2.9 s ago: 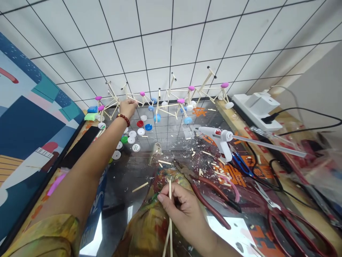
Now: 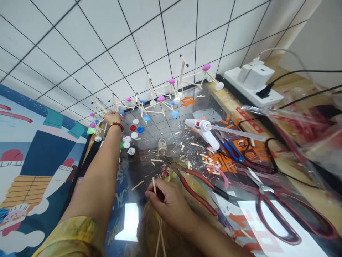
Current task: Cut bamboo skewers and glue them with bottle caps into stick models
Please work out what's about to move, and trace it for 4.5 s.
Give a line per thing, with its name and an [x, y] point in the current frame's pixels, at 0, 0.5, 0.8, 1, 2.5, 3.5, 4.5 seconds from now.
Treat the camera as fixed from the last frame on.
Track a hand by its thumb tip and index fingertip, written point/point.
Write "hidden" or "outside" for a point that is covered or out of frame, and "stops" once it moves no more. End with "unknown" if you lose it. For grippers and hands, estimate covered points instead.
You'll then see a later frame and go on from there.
bamboo skewer: [159, 218] [158, 217] [158, 217] [158, 217] [155, 213] [157, 218] [159, 208]
bamboo skewer: [159, 234] [159, 235] [159, 234] [160, 235] [153, 222] [154, 227] [152, 229]
left hand: [118, 113]/[119, 113] [119, 113]/[119, 113] [118, 113]/[118, 113] [119, 113]/[119, 113] [153, 188]/[154, 179] [150, 190]/[153, 185] [133, 176]/[138, 173]
right hand: [148, 193]/[149, 198] [148, 193]/[149, 198] [148, 194]/[149, 199] [148, 194]/[150, 198] [148, 197]/[151, 175] [149, 191]/[152, 184] [158, 214]/[136, 209]

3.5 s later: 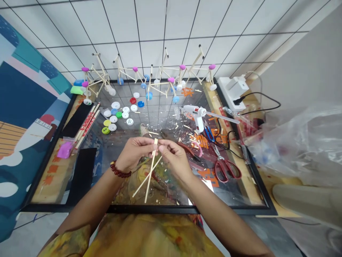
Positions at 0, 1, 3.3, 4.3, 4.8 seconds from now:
left hand: [160, 146]/[158, 145] [143, 136]/[145, 136] unknown
right hand: [156, 148]/[156, 145] [159, 165]/[146, 159] unknown

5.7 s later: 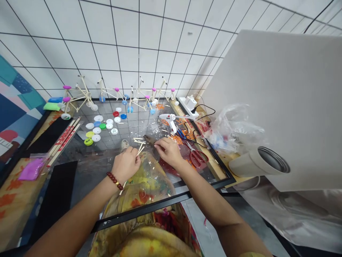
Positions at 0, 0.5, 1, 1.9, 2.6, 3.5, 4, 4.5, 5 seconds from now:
bamboo skewer: [131, 170] [126, 166] [126, 167] [118, 159] [124, 152] [106, 151] [125, 167] [128, 171] [131, 176]
left hand: [137, 156]/[135, 158] [131, 151]/[130, 152] [131, 150]/[130, 152] [123, 140]/[124, 145] [129, 151]/[126, 155] [111, 152]/[109, 157] [142, 152]/[138, 153] [137, 145]/[144, 153] [146, 154]/[149, 158]
right hand: [156, 146]/[154, 147] [176, 120]/[182, 120] [181, 118]/[182, 118] [157, 153]/[163, 148] [170, 133]/[174, 120] [171, 131]/[177, 119] [142, 150]/[137, 149] [145, 144]/[144, 147] [144, 146]/[143, 148]

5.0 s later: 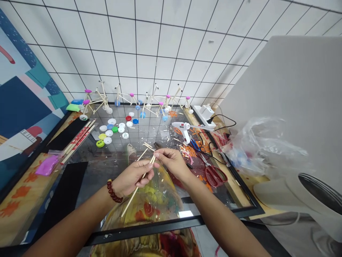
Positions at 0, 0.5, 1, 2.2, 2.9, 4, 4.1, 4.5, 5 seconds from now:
bamboo skewer: [138, 186] [139, 187] [141, 188] [142, 182] [142, 175] [152, 144] [151, 145] [138, 141] [137, 143]
short bamboo stick piece: [152, 160] [152, 162] [153, 161] [153, 160] [153, 156] [161, 154] [158, 159] [150, 157] [149, 159]
left hand: [156, 164]/[158, 168] [155, 162]/[158, 168] [156, 163]/[159, 165] [156, 164]/[157, 169] [154, 161]/[156, 167] [157, 159]/[163, 161] [157, 153]/[163, 158] [149, 146]/[151, 151] [149, 149]/[150, 152]
right hand: [154, 154]/[153, 157] [154, 156]/[151, 155] [155, 154]/[152, 154] [156, 152]/[155, 154] [157, 150]/[153, 150] [168, 166]/[159, 157] [164, 171]/[154, 169] [155, 168]/[155, 154] [155, 165]/[154, 159]

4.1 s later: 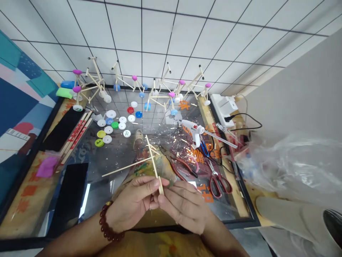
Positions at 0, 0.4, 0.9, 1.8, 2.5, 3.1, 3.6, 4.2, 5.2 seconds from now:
bamboo skewer: [153, 163] [139, 155] [138, 155] [172, 143] [189, 158] [169, 160] [157, 151] stops
short bamboo stick piece: [161, 185] [152, 179] [151, 177] hidden hidden [156, 187] [153, 180] [151, 177] [149, 182]
left hand: [160, 180]/[167, 183] [151, 167]/[153, 168] [151, 168]/[153, 166] [164, 168]/[161, 181] [171, 174]/[167, 181] [168, 178]/[169, 184] [160, 168]/[162, 169] [157, 167]/[162, 166] [158, 173]/[162, 170]
right hand: [167, 203]/[156, 200] [157, 188]/[158, 176] [157, 183]/[157, 178] [147, 206]/[155, 202] [147, 213]/[154, 207] [164, 172]/[160, 175] [163, 173]/[156, 171] [176, 160]/[169, 162] [168, 159]/[163, 152]

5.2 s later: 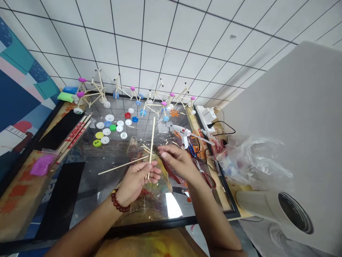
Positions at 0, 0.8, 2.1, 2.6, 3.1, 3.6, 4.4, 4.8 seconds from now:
bamboo skewer: [152, 148] [162, 152] [152, 140] [145, 139] [151, 144] [153, 147] [157, 148] [157, 147]
red-handled pliers: hidden hidden [168, 165] [172, 163] [173, 176] [170, 176] [172, 176] [168, 172]
left hand: [154, 165]/[157, 165] [157, 168]/[159, 172] [151, 161]/[152, 163] [146, 159]/[148, 160] [149, 161]/[150, 164] [150, 163]/[151, 170] [152, 167]/[152, 174] [150, 166]/[152, 172]
right hand: [163, 152]/[159, 149] [154, 162]/[157, 168] [165, 167]/[168, 163] [171, 168]/[177, 173] [171, 189]/[165, 182] [171, 186]/[167, 185] [172, 181]/[161, 168] [170, 179]/[162, 169]

